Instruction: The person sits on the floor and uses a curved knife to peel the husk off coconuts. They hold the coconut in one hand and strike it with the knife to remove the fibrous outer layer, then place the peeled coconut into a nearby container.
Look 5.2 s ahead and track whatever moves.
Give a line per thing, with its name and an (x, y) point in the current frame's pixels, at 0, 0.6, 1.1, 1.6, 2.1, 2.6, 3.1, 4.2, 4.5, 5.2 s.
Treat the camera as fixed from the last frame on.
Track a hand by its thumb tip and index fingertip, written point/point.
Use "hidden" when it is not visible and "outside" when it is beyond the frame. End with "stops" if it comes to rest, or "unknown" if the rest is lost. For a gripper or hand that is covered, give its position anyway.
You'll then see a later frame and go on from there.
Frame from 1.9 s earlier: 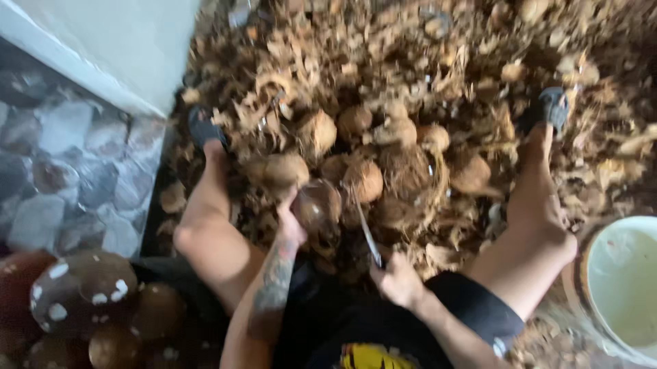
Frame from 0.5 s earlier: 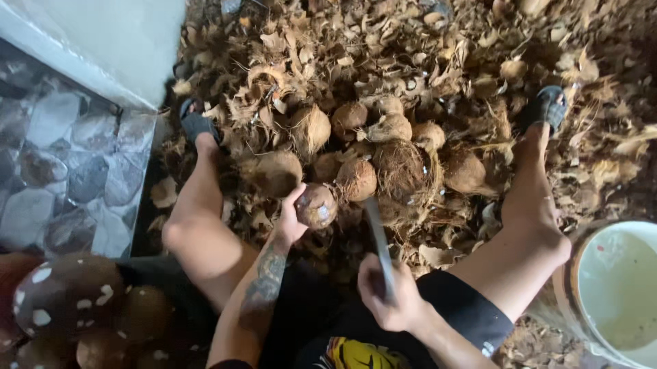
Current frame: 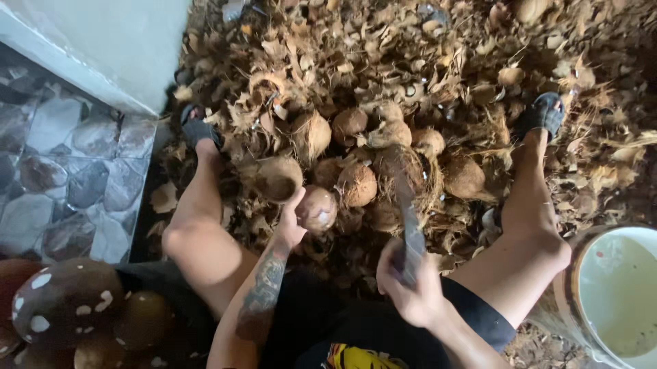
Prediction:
curved knife: (411, 228) (408, 221) (370, 233) (354, 243) (536, 332) (387, 227) (349, 239) (404, 247) (367, 237) (374, 253)
left hand: (302, 191)/(315, 188) (299, 191)/(311, 192) (302, 202)/(321, 192) (298, 198)/(311, 189) (297, 195)/(308, 193) (297, 198)/(316, 196) (308, 197)/(311, 197) (327, 224)/(308, 191) (311, 191)/(317, 199) (306, 190)/(320, 198)
right hand: (378, 268)/(388, 279) (381, 272)/(385, 270) (369, 268)/(373, 283) (356, 276)/(359, 274) (411, 289)/(421, 299) (380, 268)/(381, 268) (366, 284)/(365, 278) (383, 280)/(384, 282) (371, 276)/(373, 280) (371, 283)/(380, 276)

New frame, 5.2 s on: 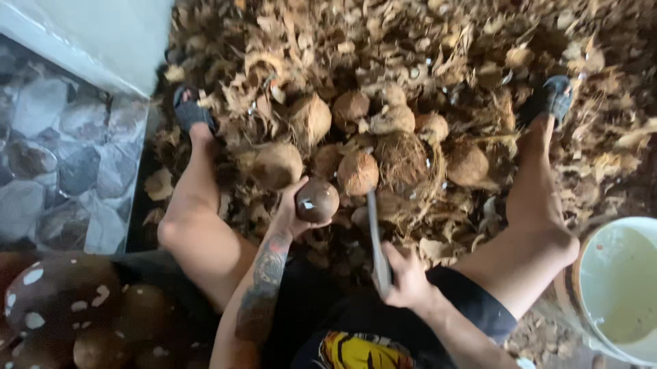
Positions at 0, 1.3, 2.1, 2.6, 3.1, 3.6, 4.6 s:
curved knife: (377, 246) (355, 217) (353, 225) (351, 221) (366, 137) (358, 135) hidden
small smooth dark brown coconut: (316, 201) (319, 193) (318, 204) (316, 204) (312, 199) (309, 198) outside
left hand: (306, 182)/(321, 189) (303, 183)/(315, 187) (312, 186)/(318, 188) (312, 185)/(318, 187) (302, 181)/(309, 182) (301, 178)/(306, 182) outside
right hand: (373, 276)/(383, 270) (372, 268)/(376, 261) (371, 276)/(374, 274) (366, 269)/(372, 260) (367, 172)/(380, 163) (364, 177)/(374, 163) outside/(115, 356)

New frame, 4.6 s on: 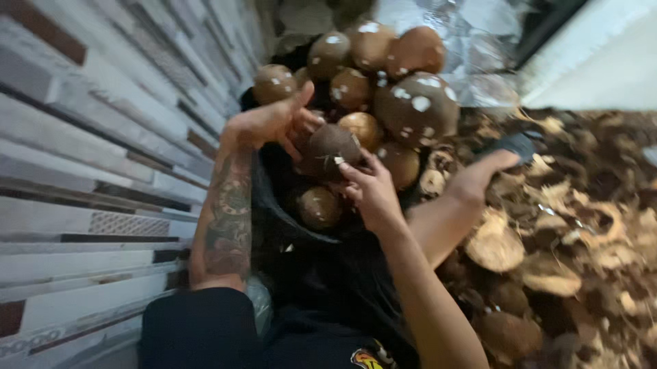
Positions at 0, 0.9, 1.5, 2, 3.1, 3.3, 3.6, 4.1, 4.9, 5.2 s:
curved knife: hidden hidden (516, 342) (516, 342) (462, 356) (460, 357) outside outside outside outside
small smooth dark brown coconut: (332, 152) (304, 130) stops
large fibrous tan coconut: (496, 246) (496, 246) (496, 246) (491, 243) (477, 279) (468, 282) (470, 310) (483, 329) (488, 277) (490, 254)
left hand: (310, 86)/(328, 131) (301, 88)/(291, 123) (539, 276)/(510, 268) (532, 245)/(472, 231) (494, 252)/(490, 278) (489, 257)/(486, 284) (538, 273)/(522, 308) (520, 291)/(527, 336) (507, 253)/(523, 275) (504, 232)/(520, 246)
right hand: (338, 166)/(356, 149) (357, 180)/(358, 161) outside (483, 355)/outside outside (449, 366)/(444, 368) outside outside outside outside

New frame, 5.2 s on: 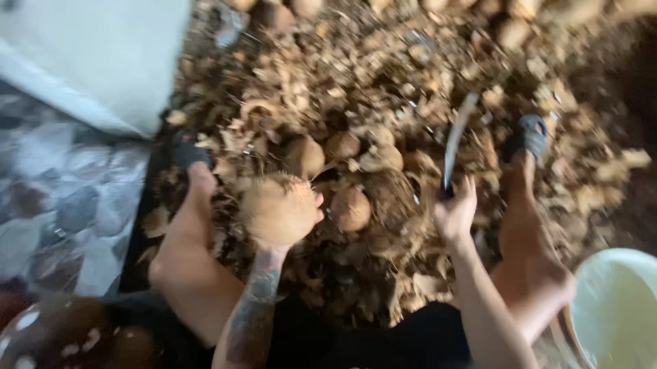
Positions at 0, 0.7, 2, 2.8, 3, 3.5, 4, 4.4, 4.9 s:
curved knife: (453, 149) (438, 287) (341, 254) (346, 259) (344, 276) (353, 253) (346, 254) (487, 328) (399, 243)
large fibrous tan coconut: (278, 210) (292, 221) (312, 229) (308, 229) (304, 226) (296, 222) (298, 229) (305, 231) (304, 233)
left hand: (250, 205)/(269, 187) (263, 218)/(287, 208) (291, 224)/(312, 224) (277, 222)/(305, 217) (272, 222)/(303, 206) (264, 227)/(302, 206) (265, 227)/(299, 210) (275, 228)/(298, 216) (274, 228)/(297, 219)
right hand: (433, 192)/(445, 187) (357, 304)/(345, 306) (350, 313)/(353, 316) (355, 314)/(360, 324) (347, 343)/(355, 350) (362, 308)/(367, 317) (356, 301)/(358, 306) (366, 319)/(363, 323) (373, 300)/(371, 301)

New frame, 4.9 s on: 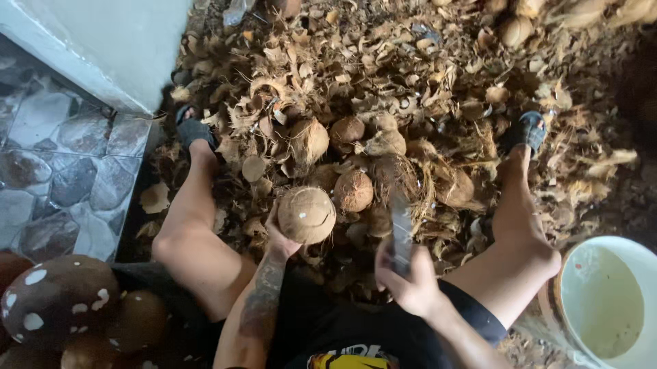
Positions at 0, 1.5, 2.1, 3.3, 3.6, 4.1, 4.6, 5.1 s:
curved knife: (400, 225) (362, 238) (500, 327) (387, 222) (363, 243) (463, 346) (361, 254) (352, 241)
large fibrous tan coconut: (306, 214) (308, 204) (312, 206) (308, 215) (313, 209) (304, 215) (298, 204) (297, 200)
left hand: (277, 207)/(299, 200) (285, 207)/(297, 198) (291, 201)/(307, 196) (273, 202)/(302, 193) (282, 205)/(307, 197) (277, 207)/(294, 198) (257, 196)/(279, 183) (266, 201)/(289, 183)
right hand: (379, 273)/(377, 274) (375, 271)/(372, 270) (388, 275)/(384, 275) (383, 271)/(385, 277) (381, 275)/(383, 275) (392, 288)/(391, 283) (362, 310)/(366, 317) (357, 278)/(357, 279)

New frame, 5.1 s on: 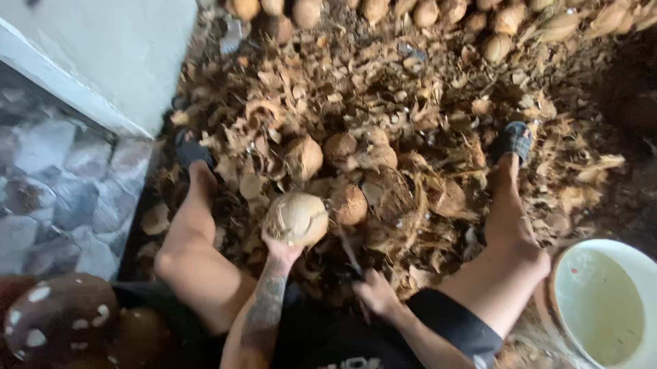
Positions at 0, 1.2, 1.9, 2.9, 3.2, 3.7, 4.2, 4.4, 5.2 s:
curved knife: (351, 256) (472, 333) (346, 245) (487, 327) (339, 243) (418, 232) (378, 242) (494, 338) (343, 251)
large fibrous tan coconut: (297, 219) (309, 229) (311, 223) (312, 220) (308, 215) (305, 223) (306, 225) (306, 230) (307, 231)
left hand: (267, 222)/(288, 203) (283, 226)/(299, 216) (290, 224)/(301, 217) (297, 218)/(307, 204) (295, 221)/(303, 210) (283, 214)/(300, 207) (277, 216)/(302, 212) (280, 217)/(301, 215) (277, 217)/(298, 215)
right hand: (358, 293)/(358, 294) (384, 284)/(373, 282) (348, 288)/(352, 291) (379, 298)/(379, 298) (359, 299)/(360, 303) (369, 288)/(376, 319) (370, 281)/(376, 298) (391, 282)/(388, 286) (359, 292)/(369, 296)

